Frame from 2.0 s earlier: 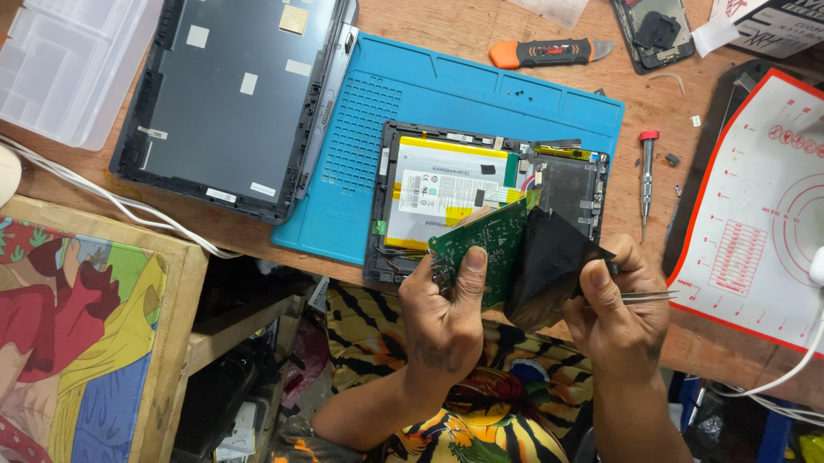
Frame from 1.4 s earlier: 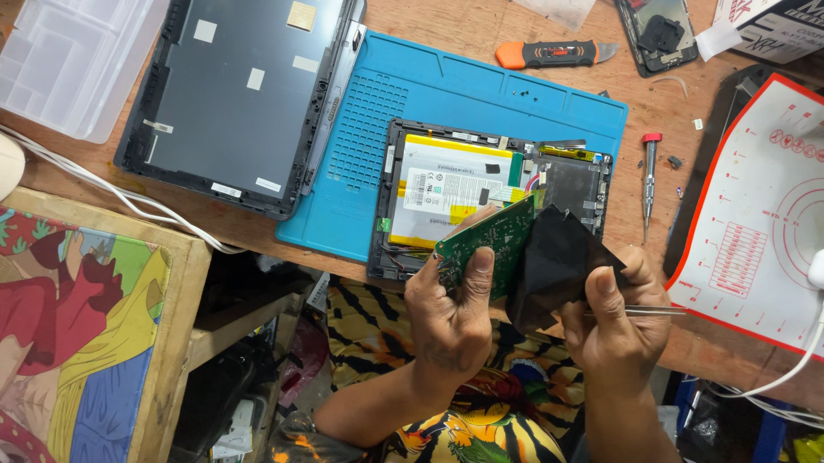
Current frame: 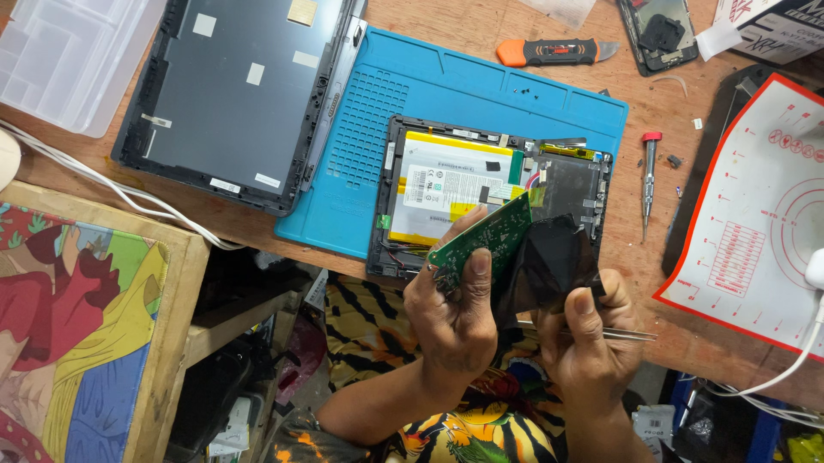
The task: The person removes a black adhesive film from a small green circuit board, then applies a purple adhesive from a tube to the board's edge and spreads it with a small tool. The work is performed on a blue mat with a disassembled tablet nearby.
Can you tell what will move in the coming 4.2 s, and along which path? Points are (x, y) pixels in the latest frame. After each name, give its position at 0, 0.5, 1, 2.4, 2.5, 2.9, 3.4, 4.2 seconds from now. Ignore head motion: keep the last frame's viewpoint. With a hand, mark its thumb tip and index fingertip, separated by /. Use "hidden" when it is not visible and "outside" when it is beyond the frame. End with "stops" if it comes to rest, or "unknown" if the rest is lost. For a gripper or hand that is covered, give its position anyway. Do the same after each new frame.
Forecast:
green circuit board: (484, 252) (482, 252) (479, 249) (441, 224) (436, 223) (406, 219) (390, 236) (387, 250)
black adhesive film: (551, 268) (552, 273) (554, 272) (570, 271) (581, 270) (623, 250) (564, 104) (268, 115)
metal tweezers: (610, 333) (624, 335) (626, 332) (646, 327) (661, 322) (732, 276) (518, 182) (240, 60)
left hand: (480, 250)/(482, 215) (479, 254)/(478, 215) (472, 252)/(475, 218) (426, 224)/(426, 190) (418, 221)/(423, 193) (385, 215)/(396, 195) (375, 237)/(378, 214) (373, 249)/(382, 235)
right hand: (581, 294)/(576, 311) (596, 296)/(590, 311) (600, 291)/(592, 313) (627, 291)/(609, 290) (639, 285)/(619, 291) (670, 240)/(694, 243) (610, 72)/(628, 56) (245, 66)/(242, 37)

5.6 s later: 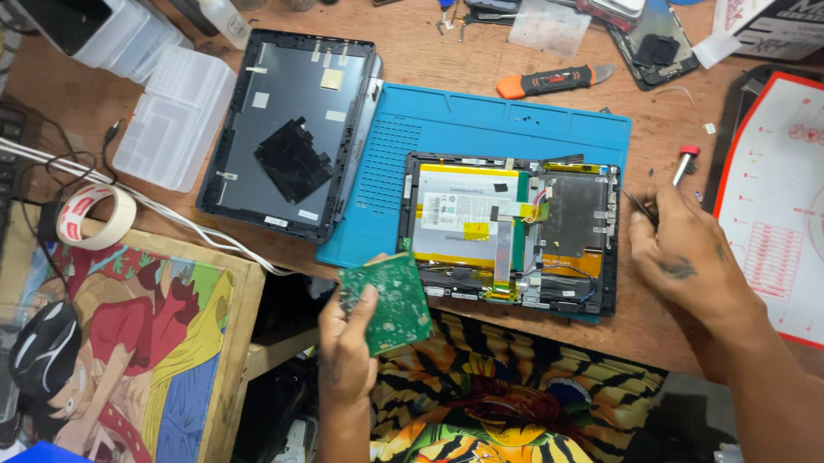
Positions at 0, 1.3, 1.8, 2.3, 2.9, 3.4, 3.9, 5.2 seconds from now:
green circuit board: (386, 304) (376, 312) (376, 322) (197, 278) (147, 240) (136, 241) (102, 274) (582, 240)
opened tablet with exposed battery: (510, 235) (527, 239) (535, 230) (315, 148) (201, 121) (189, 123) (207, 144) (207, 144)
metal tweezers: (642, 208) hidden (698, 218) (490, 136) (279, 53) (251, 44) (278, 47) (638, 208)
left hand: (369, 288)/(381, 262) (356, 293)/(377, 262) (351, 301)/(378, 279) (163, 269)/(178, 246) (111, 244)/(117, 231) (101, 248)/(106, 234) (64, 285)/(64, 271) (557, 196)/(556, 172)
right hand: (637, 213)/(643, 202) (632, 224)/(626, 211) (648, 220)/(643, 209) (399, 104)/(402, 98) (234, 69)/(246, 54) (227, 76)/(246, 66) (253, 68)/(274, 47) (605, 216)/(591, 219)

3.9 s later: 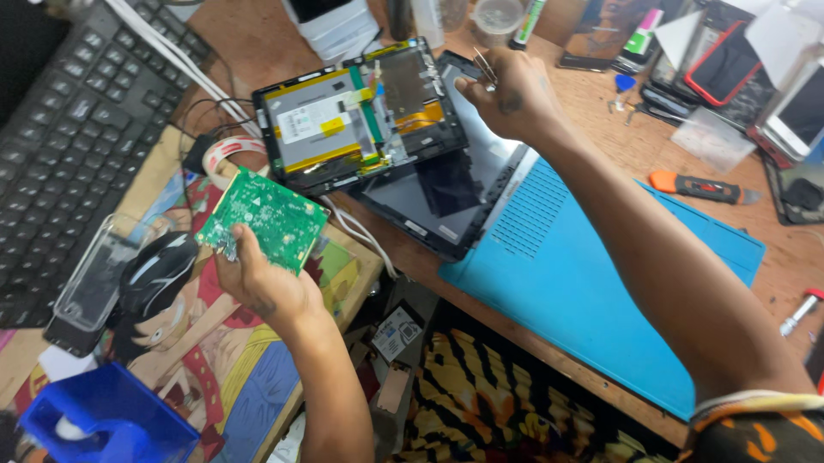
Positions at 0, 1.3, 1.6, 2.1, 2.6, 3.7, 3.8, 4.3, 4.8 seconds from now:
green circuit board: (264, 224) (726, 352) (718, 355) (702, 355) (708, 362) (708, 365) (708, 361) (708, 356) (709, 354)
metal tweezers: (488, 69) (777, 338) (769, 338) (751, 345) (751, 354) (750, 362) (757, 359) (762, 356) (763, 357)
left hand: (234, 224)/(233, 209) (732, 306)/(724, 278) (673, 321)/(673, 306) (662, 323)/(654, 303) (674, 323)/(678, 299) (675, 322)/(678, 302) (671, 329)/(680, 304) (669, 333)/(684, 306) (667, 334)/(684, 304)
right hand: (458, 81)/(479, 67) (744, 334)/(721, 329) (738, 339)/(725, 317) (713, 338)/(704, 320) (717, 350)/(706, 334) (720, 363)/(709, 335) (723, 360)/(714, 330) (729, 358)/(724, 325) (732, 357)/(728, 325)

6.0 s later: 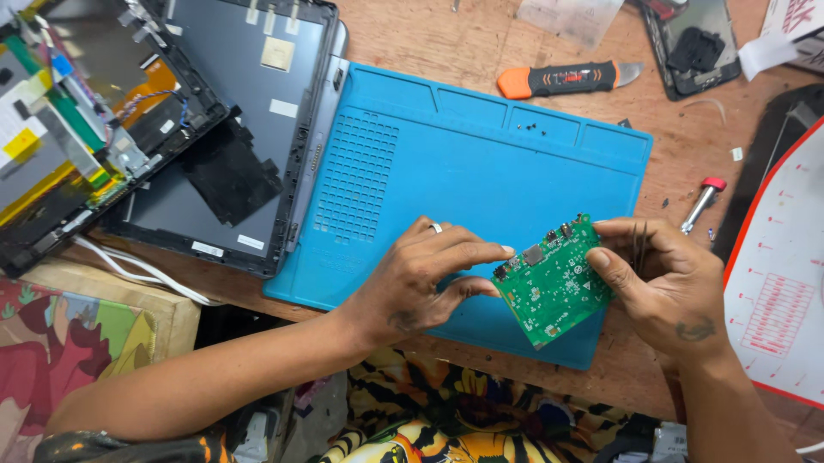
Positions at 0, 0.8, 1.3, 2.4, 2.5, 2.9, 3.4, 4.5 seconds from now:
green circuit board: (555, 283) (532, 285) (529, 280) (537, 275) (535, 278) (530, 277) (526, 279) (514, 255)
metal tweezers: (639, 250) (591, 238) (606, 240) (611, 224) stops
left hand: (497, 296)/(508, 256) (480, 318)/(477, 279) (477, 314)/(476, 272) (477, 310)/(468, 262) (480, 312)/(468, 263) (489, 324)/(469, 260) (482, 304)/(463, 263) (468, 291)/(463, 249)
right hand: (595, 257)/(601, 233) (560, 251)/(564, 221) (575, 246)/(577, 224) unknown

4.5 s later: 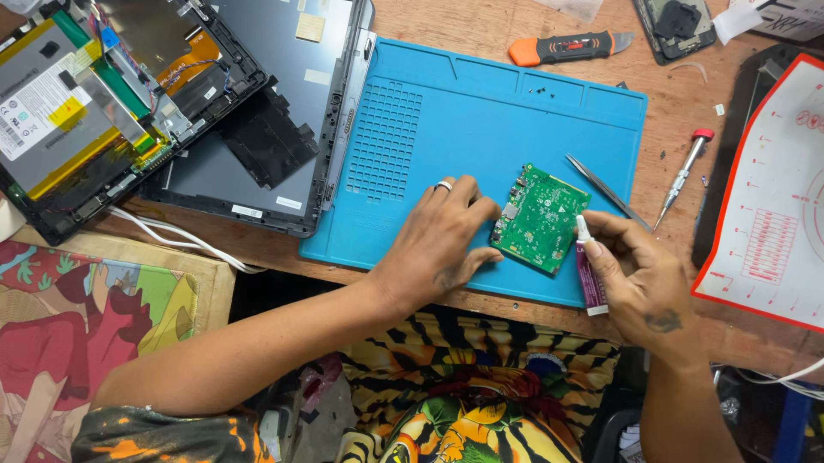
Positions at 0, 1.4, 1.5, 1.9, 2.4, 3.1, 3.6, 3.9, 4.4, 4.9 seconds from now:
green circuit board: (539, 219) (557, 239) (552, 238) (539, 238) (563, 237) (579, 241) (595, 242) stops
purple adhesive tube: (590, 268) (568, 265) (567, 264) (569, 268) (626, 268) (626, 276) (656, 277) (657, 275) (653, 272) (676, 271)
left hand: (499, 257)/(492, 219) (557, 295)/(548, 261) (551, 288)/(542, 264) (526, 246)/(507, 268) (530, 245)/(526, 269) (531, 249)/(535, 266) (540, 260)/(530, 274) (539, 261)/(535, 272) (541, 264)/(535, 275) (547, 265)/(542, 270)
right hand: (589, 245)/(583, 219) (561, 265)/(574, 227) (561, 266)/(574, 228) (565, 267)/(581, 232) (630, 267)/(660, 244) (628, 286)/(646, 252) (646, 291)/(683, 254) (646, 287)/(687, 256) (647, 282)/(686, 254) (662, 284)/(715, 256)

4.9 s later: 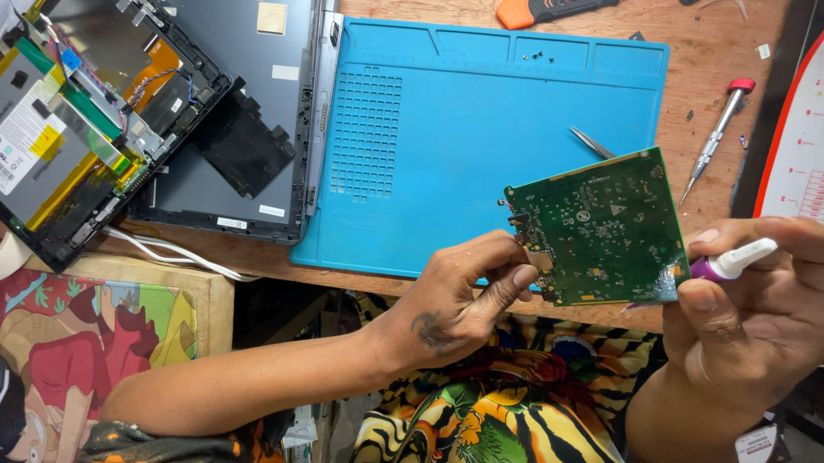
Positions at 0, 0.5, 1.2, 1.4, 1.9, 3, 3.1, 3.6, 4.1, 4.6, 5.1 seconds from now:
purple adhesive tube: (704, 269) (702, 271) (700, 264) (699, 260) stops
left hand: (535, 272)/(534, 273) (535, 281)/(530, 279) (532, 286)/(523, 282) stops
right hand: (683, 286)/(758, 248) (678, 287)/(757, 252) (677, 279)/(749, 248) (676, 275)/(747, 245) (679, 271)/(744, 238) stops

